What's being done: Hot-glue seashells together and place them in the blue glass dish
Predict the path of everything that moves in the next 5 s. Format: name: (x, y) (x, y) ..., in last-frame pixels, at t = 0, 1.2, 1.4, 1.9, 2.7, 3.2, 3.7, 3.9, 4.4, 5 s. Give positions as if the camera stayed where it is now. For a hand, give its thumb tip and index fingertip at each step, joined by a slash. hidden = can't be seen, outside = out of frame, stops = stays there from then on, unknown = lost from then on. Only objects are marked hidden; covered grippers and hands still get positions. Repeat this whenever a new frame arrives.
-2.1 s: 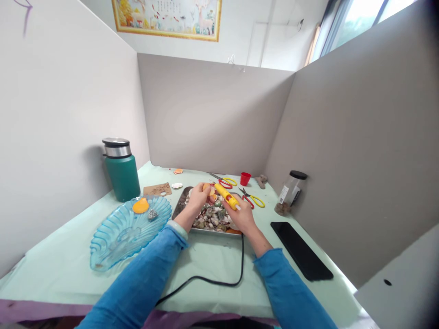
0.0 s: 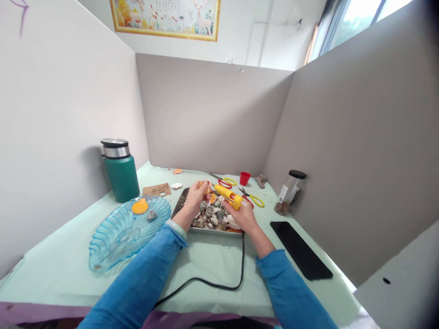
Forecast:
yellow hot glue gun: (230, 196) (230, 196) (230, 196) (231, 196) (230, 196) (231, 196) (231, 196) (230, 196) (235, 193) (234, 185)
orange and white seashell piece: (204, 187) (209, 190) (209, 190) (209, 190) (208, 189) (208, 189) (208, 189) (208, 188) (209, 187) (213, 191)
left hand: (212, 181)/(208, 186) (214, 188)/(210, 191) (214, 187)/(211, 189) (213, 190)/(212, 187) (213, 190)/(210, 187) (213, 190)/(211, 188) (214, 186)/(211, 187) (214, 184)/(210, 187) (215, 184)/(212, 187) (221, 187)/(218, 189)
right hand: (223, 201)/(225, 202) (224, 201)/(226, 202) (223, 202)/(226, 204) (223, 201)/(225, 203) (224, 202)/(225, 203) (224, 201)/(225, 202) (224, 201)/(225, 201) (225, 201)/(225, 201) (228, 197)/(228, 199) (223, 192)/(224, 190)

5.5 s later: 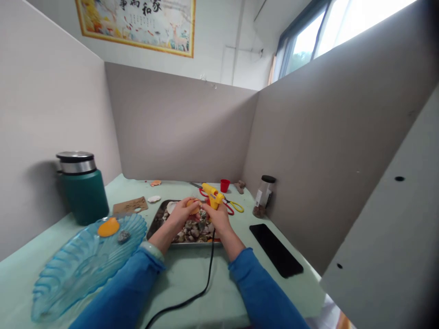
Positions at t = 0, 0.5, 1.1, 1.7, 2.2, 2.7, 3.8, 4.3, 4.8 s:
left hand: (203, 201)/(199, 203) (203, 202)/(198, 204) (204, 202)/(199, 204) (204, 203)/(199, 204) (203, 202)/(197, 204) (201, 200)/(195, 203) (194, 197)/(191, 198) unknown
right hand: (203, 203)/(205, 201) (203, 204)/(205, 201) (203, 204)/(206, 201) (203, 204)/(206, 201) (202, 205)/(204, 201) (202, 205)/(204, 202) (201, 209)/(202, 211) stops

